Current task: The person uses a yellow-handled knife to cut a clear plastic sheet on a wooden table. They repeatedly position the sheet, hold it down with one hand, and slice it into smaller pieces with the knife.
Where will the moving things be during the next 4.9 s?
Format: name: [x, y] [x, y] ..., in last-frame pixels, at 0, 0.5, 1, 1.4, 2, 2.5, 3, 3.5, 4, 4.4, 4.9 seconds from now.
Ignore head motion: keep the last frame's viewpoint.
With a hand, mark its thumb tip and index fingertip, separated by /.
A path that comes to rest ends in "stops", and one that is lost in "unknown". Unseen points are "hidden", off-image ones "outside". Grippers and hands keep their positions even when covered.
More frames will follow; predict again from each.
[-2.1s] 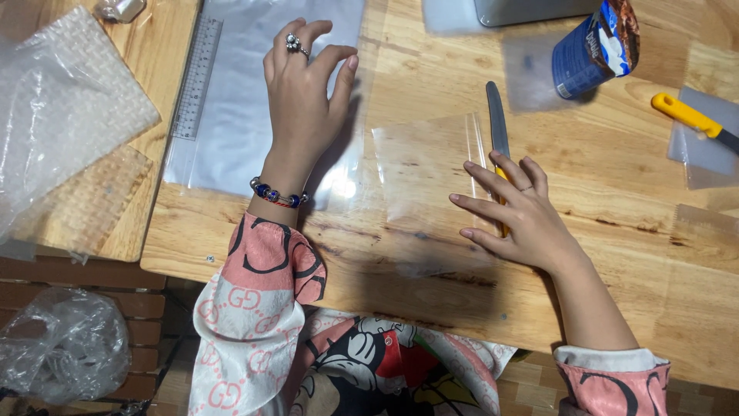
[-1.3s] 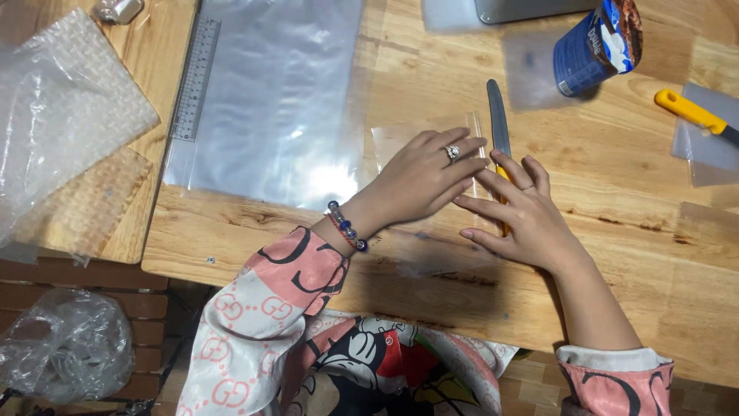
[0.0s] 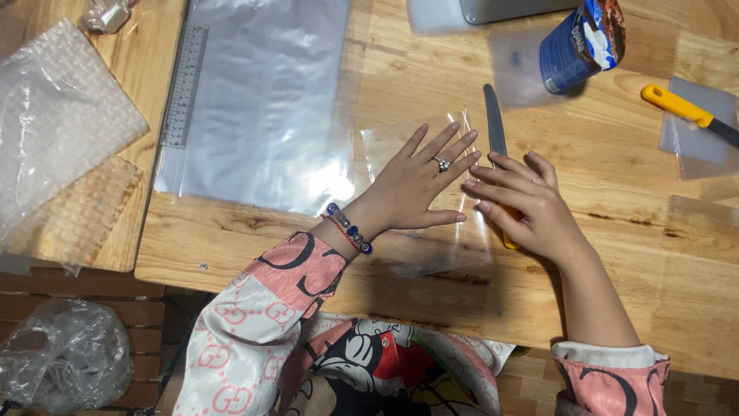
yellow-handled knife: [499, 155] [511, 142] [515, 154] [516, 164] [516, 164] [516, 164] [516, 164] [553, 227] [535, 366] [514, 323] [520, 326]
left hand: [467, 220]/[481, 154] [466, 218]/[478, 156] [466, 218]/[478, 156] [465, 219]/[475, 149] [467, 219]/[476, 150] [467, 221]/[484, 160] [463, 235]/[483, 158] stops
right hand: [477, 205]/[465, 188] [501, 182]/[483, 177] [484, 184]/[479, 173] [472, 186]/[475, 156] [478, 189]/[461, 113] [480, 192]/[468, 111] [504, 273]/[503, 198] [549, 246]/[555, 214] [532, 382]/[529, 350] [507, 330]/[507, 300] [514, 331]/[512, 303]

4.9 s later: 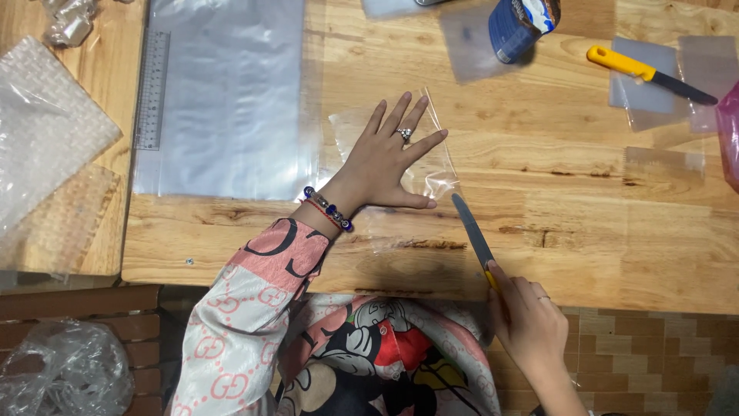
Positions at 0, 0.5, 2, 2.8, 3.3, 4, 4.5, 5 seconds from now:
yellow-handled knife: [487, 266] [470, 251] [474, 226] [469, 221] [486, 235] [476, 219] [461, 208] [474, 212]
right hand: [497, 291]/[493, 265] [477, 278]/[475, 253] [484, 253]/[478, 229] [480, 245]/[473, 224] [495, 257]/[489, 236] [490, 241]/[484, 220] [473, 230]/[467, 211] [489, 233]/[481, 214]

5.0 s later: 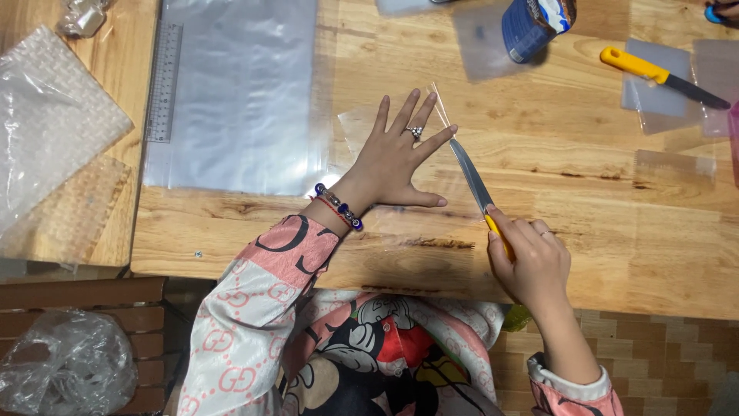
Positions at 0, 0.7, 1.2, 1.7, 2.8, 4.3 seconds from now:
yellow-handled knife: [487, 211] [476, 194] [469, 208] [475, 187] [479, 184] [475, 164]
right hand: [497, 233]/[489, 214] [485, 214]/[479, 196] [478, 227]/[471, 209] [483, 207]/[477, 189] [488, 206]/[482, 185] [482, 182]/[479, 165]

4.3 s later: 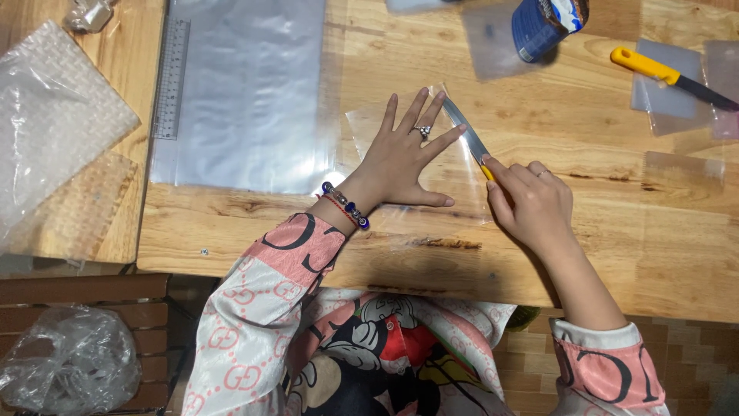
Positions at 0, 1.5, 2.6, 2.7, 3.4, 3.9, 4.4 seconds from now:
yellow-handled knife: [483, 163] [474, 144] [501, 132] [509, 135] stops
small clear plastic sheet: [420, 168] [420, 168] [419, 168] [419, 168] [439, 168] [441, 171] [436, 163]
cut piece of clear plastic: hidden hidden hidden hidden [392, 163] [388, 164] [375, 132]
left hand: [454, 206]/[465, 127] [454, 206]/[465, 127] [453, 206]/[464, 127] [453, 205]/[464, 126] [448, 205]/[457, 118] [431, 210]/[444, 117] [410, 128]/[415, 70]
right hand: [490, 182]/[486, 164] [482, 163]/[476, 145] [507, 153]/[502, 135] [515, 155]/[509, 137] [466, 178]/[492, 171] [458, 191]/[458, 164] [412, 123]/[428, 93]

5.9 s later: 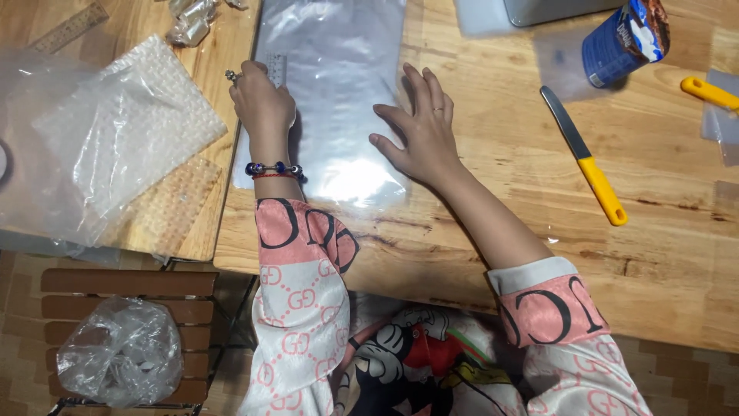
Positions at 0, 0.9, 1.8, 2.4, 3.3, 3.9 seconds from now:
small clear plastic sheet: [514, 185] [514, 185] [516, 186] [584, 181] [566, 184] [565, 183]
clear plastic ruler: [273, 92] [318, 114] [352, 101] stops
left hand: [279, 91]/[263, 72] [325, 61]/[296, 22] [485, 178]/[490, 147] [512, 199]/[516, 177] [411, 131]/[383, 105] [366, 97]/[381, 69]
right hand: [371, 136]/[375, 113] [376, 140]/[363, 113] [530, 165]/[542, 160] [637, 132]/[640, 158] [598, 139]/[607, 160] [593, 143]/[604, 162]

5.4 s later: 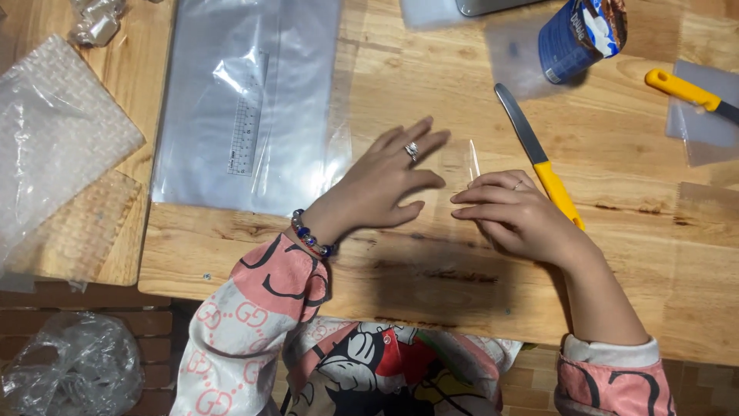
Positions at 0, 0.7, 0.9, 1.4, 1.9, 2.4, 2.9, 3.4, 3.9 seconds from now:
small clear plastic sheet: [448, 202] [427, 206] [422, 209] [421, 211] [423, 215] stops
left hand: [417, 210]/[438, 187] [386, 173]/[373, 101] [378, 178]/[373, 105] [358, 121]/[355, 87] [430, 182]/[440, 159] [435, 198]/[449, 175] [448, 194]/[464, 180] [436, 191]/[456, 175] [432, 191]/[456, 176]
right hand: [474, 217]/[458, 217] [447, 233]/[422, 233] [445, 239]/[422, 237] [447, 239]/[420, 242] [438, 245]/[425, 244] stops

